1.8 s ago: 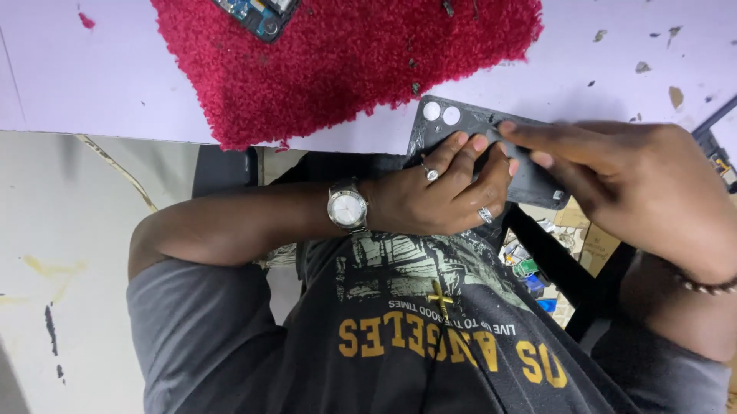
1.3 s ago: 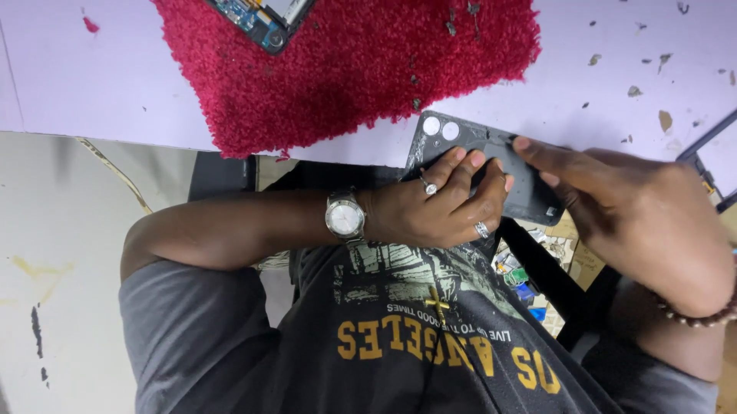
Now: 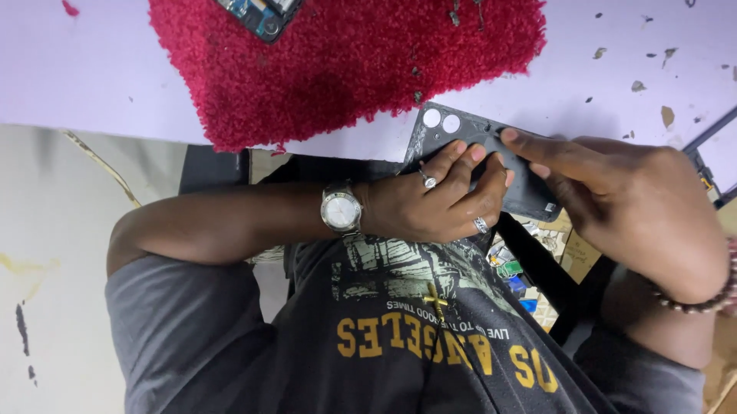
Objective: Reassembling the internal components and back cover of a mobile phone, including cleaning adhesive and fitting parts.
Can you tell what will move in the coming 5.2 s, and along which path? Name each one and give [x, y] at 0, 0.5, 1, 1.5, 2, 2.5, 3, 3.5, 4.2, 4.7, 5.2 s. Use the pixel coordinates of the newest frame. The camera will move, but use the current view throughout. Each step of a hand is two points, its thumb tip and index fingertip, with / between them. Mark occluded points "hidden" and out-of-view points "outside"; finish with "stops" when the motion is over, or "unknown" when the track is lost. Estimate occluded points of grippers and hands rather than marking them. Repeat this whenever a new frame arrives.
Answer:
dark grey phone back cover: [488, 160] [485, 162] [485, 161] [487, 162] [490, 161] [492, 160] [487, 158] [487, 157] [487, 156] [490, 161] [488, 184]
small black screwdriver: hidden hidden hidden hidden hidden [560, 173] hidden hidden hidden [574, 139] [534, 151]
left hand: [494, 176]/[501, 178] [495, 187]/[500, 179] [500, 203]/[501, 178] [497, 201]/[499, 177] [497, 188]/[497, 178] [497, 189]/[497, 174] [500, 210]/[496, 174] [506, 215]/[501, 170] [504, 212]/[498, 172] [502, 185]/[496, 179] [491, 223]/[509, 205]
right hand: [563, 175]/[514, 146] [555, 171]/[511, 148] [551, 174]/[508, 144] [535, 176]/[506, 153] [558, 187]/[521, 145] [573, 199]/[540, 159] [542, 182]/[498, 142] [532, 182]/[490, 135] [532, 180]/[494, 128] [563, 162]/[584, 118] [508, 175]/[519, 130]

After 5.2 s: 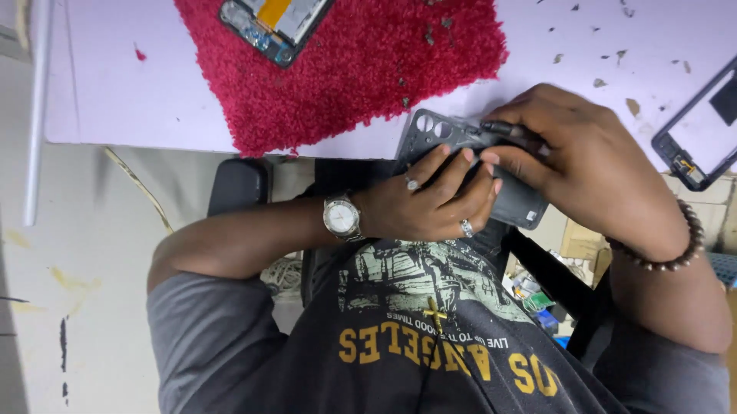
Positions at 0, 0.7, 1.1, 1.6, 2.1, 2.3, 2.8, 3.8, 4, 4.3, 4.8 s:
dark grey phone back cover: [474, 167] [513, 143] [487, 146] [476, 149] [480, 150] [481, 151] [484, 151] [478, 139] [481, 134] [486, 134] [474, 135]
small black screwdriver: [510, 132] [578, 92] [538, 111] [520, 105] [522, 112] [605, 71] [671, 74] [524, 138] [597, 106] outside [554, 130]
left hand: [482, 203]/[496, 183] [518, 148]/[523, 79] [509, 125]/[523, 78] [491, 117]/[513, 78] [490, 134]/[512, 99] [498, 136]/[519, 94] [502, 148]/[531, 115] [490, 143]/[503, 118] [491, 137]/[502, 122] [500, 137]/[526, 102] [486, 137]/[492, 116]
right hand: [491, 156]/[495, 117] [533, 115]/[555, 106] [517, 130]/[528, 113] [515, 125]/[519, 119] [533, 134]/[544, 109] [601, 83]/[605, 63] [652, 26]/[648, 46] [505, 120]/[528, 115] [566, 100]/[566, 99] [688, 77]/[659, 123] [520, 112]/[522, 93]

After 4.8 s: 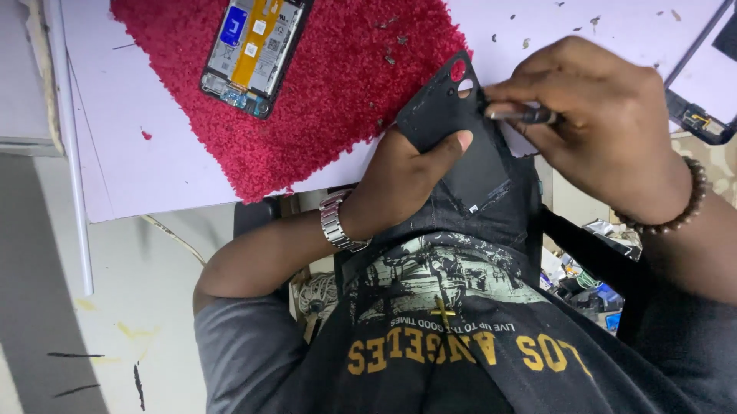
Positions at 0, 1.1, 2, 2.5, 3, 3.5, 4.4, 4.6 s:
dark grey phone back cover: [456, 136] [473, 151] [446, 185] [446, 182] [441, 177] [437, 171] stops
small black screwdriver: [533, 115] [601, 68] [622, 110] hidden hidden hidden hidden hidden
left hand: [466, 136]/[472, 112] [478, 172]/[447, 108] [405, 301]/[455, 162] [440, 226]/[454, 150] [436, 211]/[452, 146] [439, 209]/[449, 143] [433, 200]/[448, 140] [432, 197]/[447, 142]
right hand: [496, 104]/[492, 86] [515, 98]/[506, 90] [563, 116]/[557, 89] [536, 145]/[506, 121] [538, 146]/[506, 126] [527, 139]/[492, 125] [526, 131]/[492, 124] [528, 127]/[489, 121]

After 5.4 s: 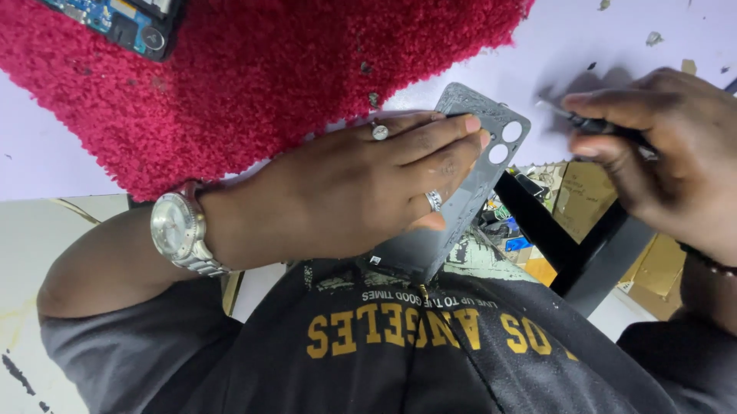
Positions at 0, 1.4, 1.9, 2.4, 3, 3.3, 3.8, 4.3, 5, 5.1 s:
dark grey phone back cover: [451, 184] [466, 212] [467, 194] [455, 205] [459, 208] [457, 212] [447, 205] [436, 205] [442, 207] [444, 206]
small black screwdriver: [599, 125] [589, 132] [583, 118] [586, 118] [589, 112] [588, 121] [617, 138] [514, 209] [600, 202] [660, 210]
left hand: [433, 229]/[479, 153] [477, 213]/[454, 191] [473, 209]/[465, 179] [465, 197]/[410, 202] [469, 204]/[429, 200] [469, 205]/[418, 203] [460, 185]/[400, 190] [461, 191]/[406, 193] [464, 193]/[398, 195] [464, 189]/[396, 194]
right hand: [573, 145]/[578, 97] [520, 150]/[520, 152] [526, 136]/[526, 147] [517, 132]/[523, 142] [519, 132]/[528, 140] [522, 154]/[532, 154] [536, 155]/[545, 122] [544, 122]/[523, 134] [567, 144]/[567, 151] [592, 155]/[590, 157]

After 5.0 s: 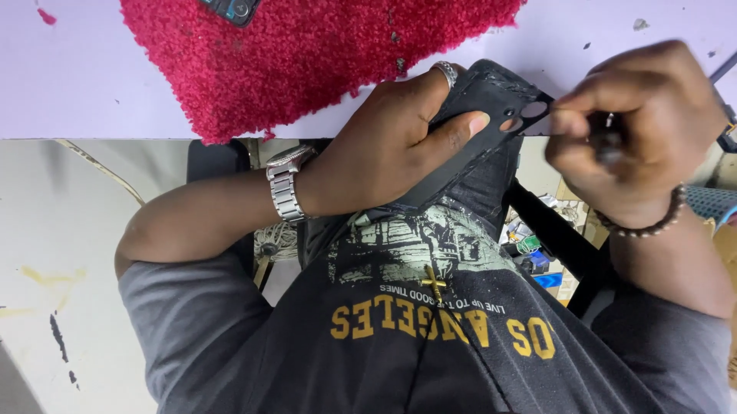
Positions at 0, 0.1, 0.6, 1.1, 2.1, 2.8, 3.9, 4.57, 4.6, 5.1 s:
small black screwdriver: [606, 140] [662, 138] [660, 72] [619, 76] [610, 68] [579, 72] [586, 91] [610, 88] stops
left hand: [478, 123]/[420, 129] [478, 120]/[418, 127] [482, 123]/[426, 128] [483, 124]/[431, 126] [480, 111]/[424, 118] [478, 123]/[460, 103] [480, 128]/[469, 103] [477, 120]/[418, 132] [476, 117]/[416, 129] [476, 100]/[462, 92]
right hand: [570, 87]/[572, 98] [594, 94]/[593, 100] [588, 80]/[608, 71] [579, 65]/[590, 68] [539, 96]/[541, 81] [524, 99]/[534, 98] [531, 91]/[527, 114] [562, 93]/[555, 106] [567, 93]/[557, 108] [548, 95]/[549, 93]

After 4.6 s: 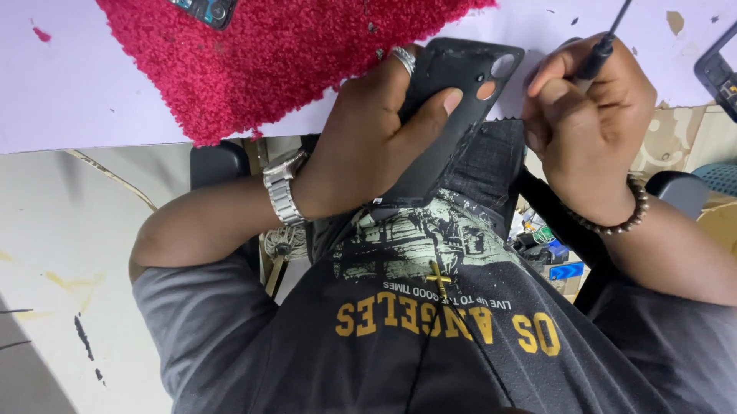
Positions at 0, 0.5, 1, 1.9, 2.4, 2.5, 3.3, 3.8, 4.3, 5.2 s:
dark grey phone back cover: [443, 122] [443, 116] [447, 88] [519, 60] [528, 57] [530, 55] [514, 57] [535, 49] [534, 51] [536, 41]
small black screwdriver: [594, 62] [592, 66] [553, 68] [647, 28] [655, 26] [657, 22] [606, 44] [624, 44] [620, 54] [624, 54]
left hand: [450, 102]/[392, 118] [446, 83]/[435, 76] [429, 77]/[451, 34] [461, 120]/[473, 49] [457, 119]/[466, 59] [451, 113]/[465, 50] [465, 120]/[477, 71] [440, 94]/[468, 29] [447, 107]/[475, 84] [449, 102]/[472, 59]
right hand: [548, 70]/[539, 87] [525, 73]/[529, 72] [484, 96]/[505, 94] [606, 26]/[607, 49] [621, 13]/[611, 20] [616, 23]/[611, 35] [532, 61]/[568, 60] [549, 59]/[583, 69] [552, 68]/[583, 69] [556, 70]/[587, 35]

